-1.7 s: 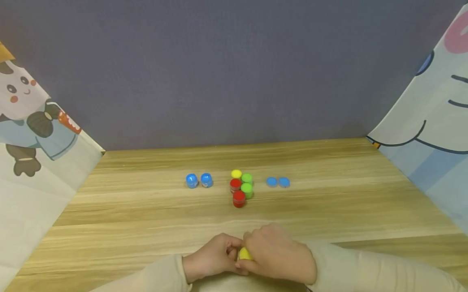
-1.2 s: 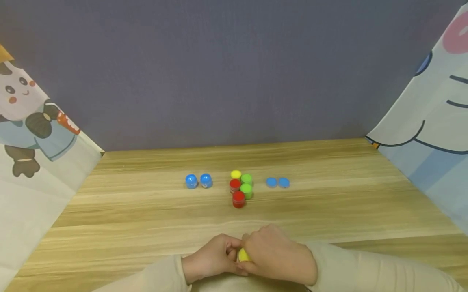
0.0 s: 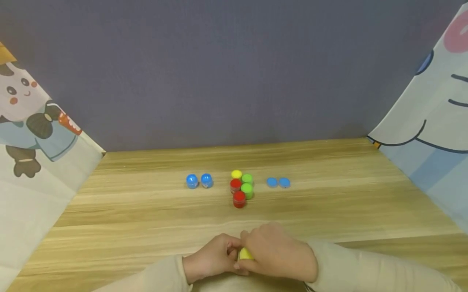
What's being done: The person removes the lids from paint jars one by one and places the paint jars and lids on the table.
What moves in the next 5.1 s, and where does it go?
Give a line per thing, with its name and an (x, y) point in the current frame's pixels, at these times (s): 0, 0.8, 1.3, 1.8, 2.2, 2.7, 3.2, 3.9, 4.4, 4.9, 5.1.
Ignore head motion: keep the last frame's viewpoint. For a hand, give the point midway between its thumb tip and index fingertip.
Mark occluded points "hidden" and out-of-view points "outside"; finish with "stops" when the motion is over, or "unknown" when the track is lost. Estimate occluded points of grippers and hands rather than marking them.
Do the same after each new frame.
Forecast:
yellow paint jar: (244, 257) (245, 260) (245, 260) (244, 258) (245, 259) (245, 260) (244, 258) (245, 260) (245, 261) (244, 256) (238, 245)
yellow jar lid: (245, 254) (246, 257) (246, 256) (245, 254) (246, 257) (247, 256) (246, 254) (246, 256) (246, 258) (257, 225) (259, 217)
left hand: (253, 268) (252, 270) (253, 268) (254, 268) (254, 269) (253, 268) (254, 267) (253, 270) (251, 272) (251, 265) (246, 251)
right hand: (244, 264) (242, 263) (244, 266) (248, 263) (247, 266) (244, 264) (246, 263) (248, 264) (249, 263) (259, 231) (262, 220)

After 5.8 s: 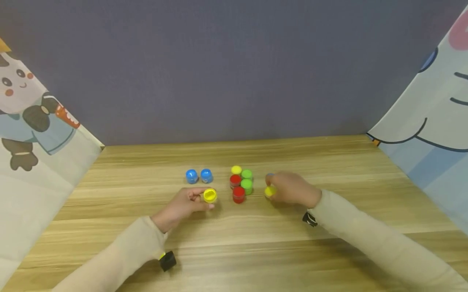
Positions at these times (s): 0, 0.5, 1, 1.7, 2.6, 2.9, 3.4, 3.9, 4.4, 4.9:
yellow paint jar: (210, 197) (203, 190) stops
red paint jar: (239, 196) (239, 196) (239, 196) (239, 196) (238, 197) (239, 197) (246, 220) (244, 236) stops
red jar lid: (239, 191) (239, 191) (239, 191) (239, 191) (238, 192) (239, 193) (246, 216) (244, 232) stops
left hand: (215, 202) (207, 193) (206, 191) (210, 191) (202, 191) (204, 192) (234, 222) (246, 239) (248, 241) (250, 240)
right hand: (273, 194) (276, 192) (277, 193) (255, 194) (240, 199) (240, 200) (246, 223) (247, 238) stops

